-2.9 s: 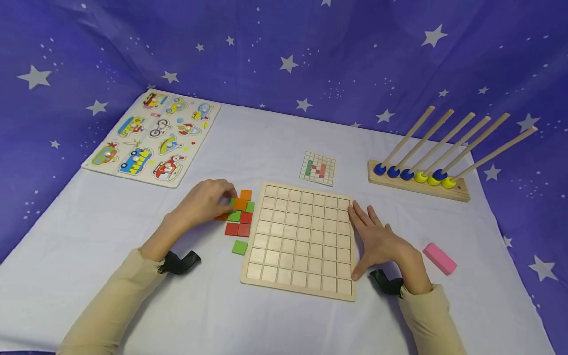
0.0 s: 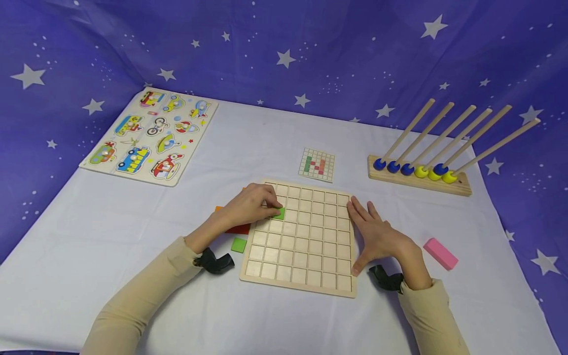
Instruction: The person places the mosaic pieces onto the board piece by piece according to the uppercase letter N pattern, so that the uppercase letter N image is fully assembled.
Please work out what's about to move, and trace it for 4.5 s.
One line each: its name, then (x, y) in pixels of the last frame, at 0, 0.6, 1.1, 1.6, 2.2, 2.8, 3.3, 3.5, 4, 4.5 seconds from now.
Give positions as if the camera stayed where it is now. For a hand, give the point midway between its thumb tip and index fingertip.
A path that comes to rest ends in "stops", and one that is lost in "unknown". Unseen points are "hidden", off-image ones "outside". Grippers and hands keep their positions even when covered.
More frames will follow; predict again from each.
green square tile: hidden hidden (234, 213) (232, 190) (248, 192) (263, 208) (275, 225) stops
left hand: (280, 213) (268, 202) (228, 213) (228, 193) (245, 191) (263, 207) (274, 225) (275, 228) (275, 228) (254, 208)

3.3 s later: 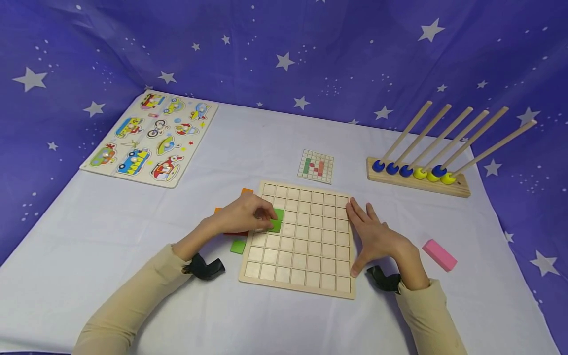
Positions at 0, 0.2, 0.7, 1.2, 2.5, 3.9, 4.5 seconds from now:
green square tile: hidden hidden hidden hidden (250, 199) (264, 221) (274, 239)
left hand: (273, 226) (274, 229) (274, 229) (253, 209) (250, 198) (265, 222) (272, 241)

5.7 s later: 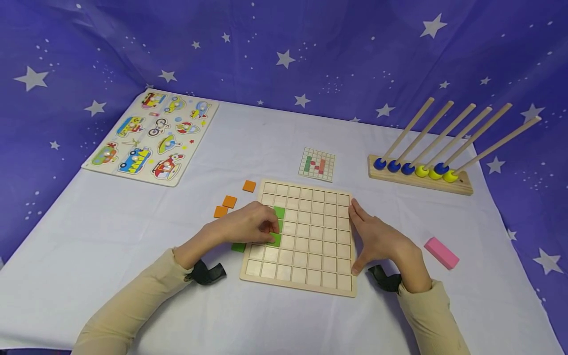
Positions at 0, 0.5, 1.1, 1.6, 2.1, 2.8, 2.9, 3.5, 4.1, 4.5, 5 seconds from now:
green square tile: (239, 247) (239, 247) (242, 241) (243, 210) (251, 201) (270, 236) (271, 242) (272, 254) stops
left hand: (273, 240) (255, 229) (235, 243) (244, 213) (252, 205) (268, 236) (269, 244) (269, 257) (268, 257) (266, 243) (230, 197)

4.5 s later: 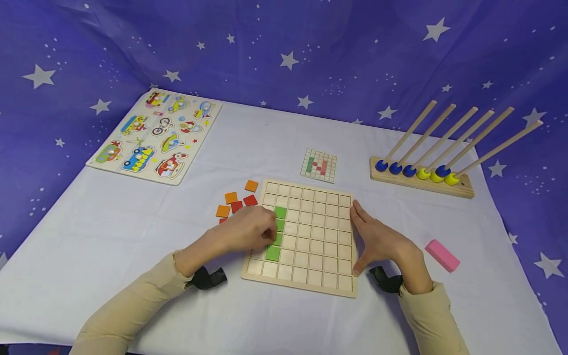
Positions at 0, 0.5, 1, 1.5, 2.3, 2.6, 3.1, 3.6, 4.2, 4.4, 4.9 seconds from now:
red square tile: (236, 206) (232, 205) (232, 206) (234, 207) (246, 190) (269, 199) (290, 220) (291, 228) stops
red square tile: (250, 200) (250, 200) (250, 200) (250, 200) (250, 200) (250, 200) (250, 200) (250, 200) (248, 194) (247, 193) (245, 189)
left hand: (267, 243) (232, 197) (226, 195) (234, 205) (245, 193) (268, 201) (290, 222) (291, 228) (281, 215) (264, 201) (244, 191)

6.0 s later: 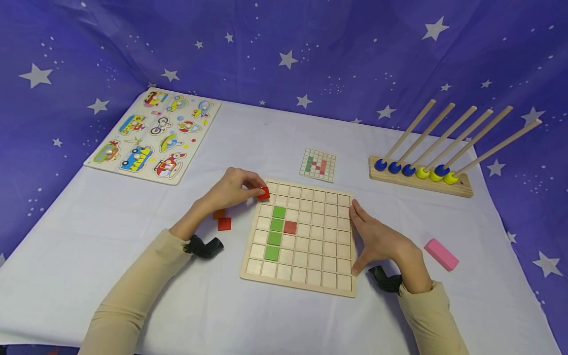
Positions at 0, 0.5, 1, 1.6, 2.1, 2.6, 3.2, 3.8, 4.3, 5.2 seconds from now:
red square tile: (264, 193) (292, 221) (299, 234) (301, 239) (303, 244) stops
red square tile: (225, 224) (225, 224) (225, 224) (225, 224) (225, 224) (225, 224) (225, 224) (237, 212) (251, 195) (299, 223)
left hand: (263, 192) (292, 220) (299, 233) (302, 239) (302, 244) (299, 239) (259, 192) (229, 212) (248, 197) (298, 223)

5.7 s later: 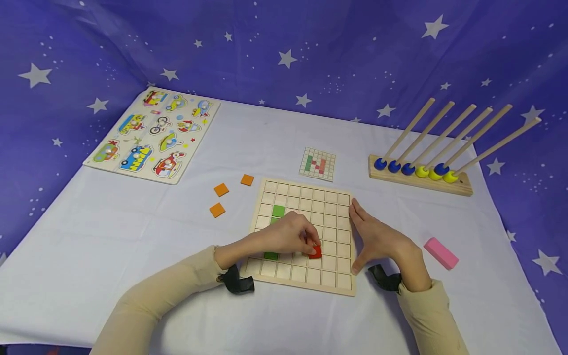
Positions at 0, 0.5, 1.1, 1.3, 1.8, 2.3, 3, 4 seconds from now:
orange square tile: (247, 179) (247, 179) (247, 179) (247, 179) (248, 179) (249, 179) (245, 175) (296, 194)
left hand: (316, 253) (316, 259) (314, 254) (311, 243) (276, 190) (251, 177) (246, 176) (293, 190)

